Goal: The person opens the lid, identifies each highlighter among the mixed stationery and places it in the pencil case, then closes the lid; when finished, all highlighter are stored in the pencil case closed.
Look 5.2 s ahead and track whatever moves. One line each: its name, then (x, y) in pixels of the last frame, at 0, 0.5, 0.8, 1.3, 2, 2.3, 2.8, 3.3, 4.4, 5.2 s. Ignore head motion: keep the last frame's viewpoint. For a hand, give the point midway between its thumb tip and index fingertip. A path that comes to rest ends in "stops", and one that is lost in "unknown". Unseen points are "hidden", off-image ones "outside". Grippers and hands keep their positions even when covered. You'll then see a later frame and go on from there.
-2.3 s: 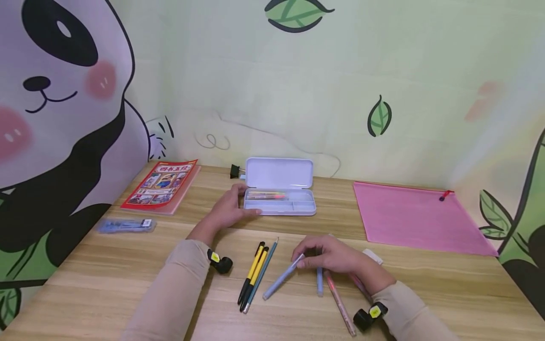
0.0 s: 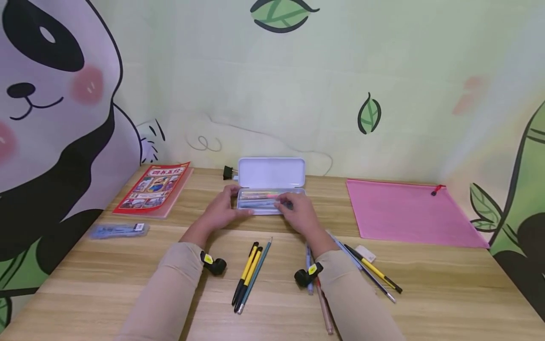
light blue highlighter: (309, 267) (309, 267) (309, 267) (309, 267) (302, 268) (298, 267) (295, 263) (289, 248) (282, 201) (265, 204)
right hand: (273, 199) (275, 199) (275, 199) (269, 212) (297, 243) (298, 244) (298, 244) (299, 234) (294, 191) (275, 200)

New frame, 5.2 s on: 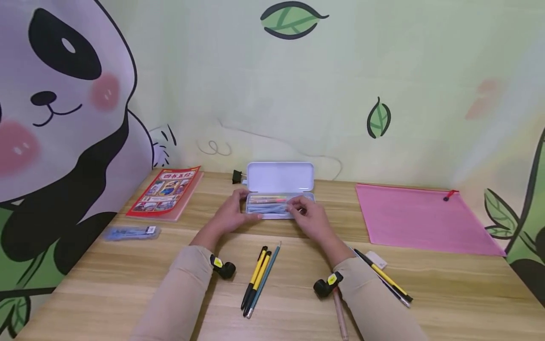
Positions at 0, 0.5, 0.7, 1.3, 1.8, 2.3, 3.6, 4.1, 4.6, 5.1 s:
peach highlighter with orange tip: (340, 312) (340, 312) (340, 312) (340, 312) (340, 312) (343, 306) (268, 222) (270, 204) (270, 209) (269, 210)
right hand: (284, 204) (283, 208) (283, 208) (284, 205) (294, 221) (327, 275) (283, 214) (278, 196) (278, 206) (279, 206)

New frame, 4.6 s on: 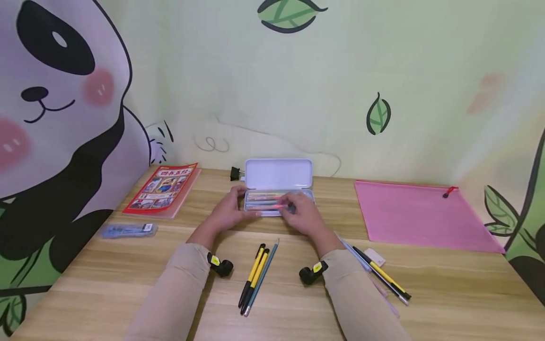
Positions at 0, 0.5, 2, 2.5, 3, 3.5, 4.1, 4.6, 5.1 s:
purple highlighter with pink tip: (381, 294) (381, 294) (381, 294) (381, 294) (376, 289) (362, 299) (309, 257) (265, 214) (269, 203)
right hand: (276, 204) (277, 203) (283, 200) (292, 239) (343, 251) (340, 268) (321, 253) (281, 209) (281, 200)

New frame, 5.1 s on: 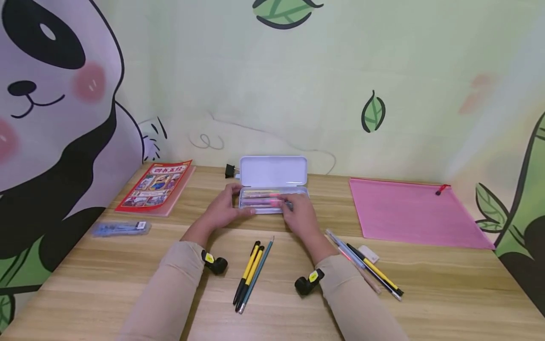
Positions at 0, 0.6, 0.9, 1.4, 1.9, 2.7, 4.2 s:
peach highlighter with orange tip: (359, 270) (359, 270) (359, 270) (359, 270) (358, 272) (355, 274) (303, 251)
right hand: (276, 198) (279, 195) (272, 197) (272, 222) (299, 238) (336, 250) (312, 240)

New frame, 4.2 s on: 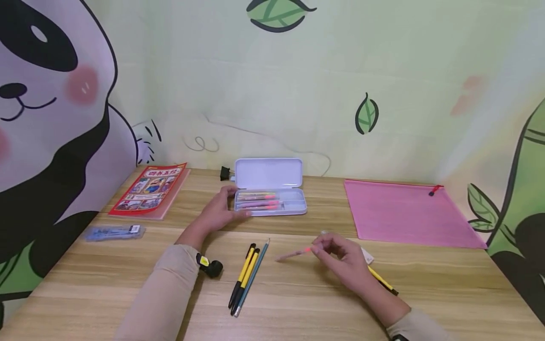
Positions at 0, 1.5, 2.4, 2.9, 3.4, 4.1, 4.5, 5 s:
peach highlighter with orange tip: (298, 253) (260, 203) (261, 205) stops
light blue highlighter: (340, 250) (340, 250) (340, 250) (340, 250) (340, 250) (339, 251) (300, 235) (304, 227)
right hand: (308, 241) (270, 194) (267, 201) (268, 200) (276, 213) (319, 231) (311, 237) (313, 225)

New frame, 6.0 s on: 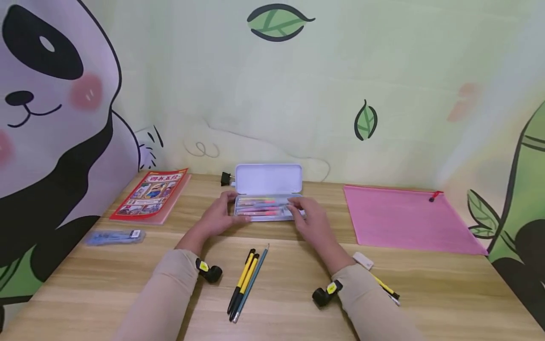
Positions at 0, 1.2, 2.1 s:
light blue highlighter: (272, 206) (259, 199) (259, 199)
right hand: (285, 201) (281, 188) (299, 179)

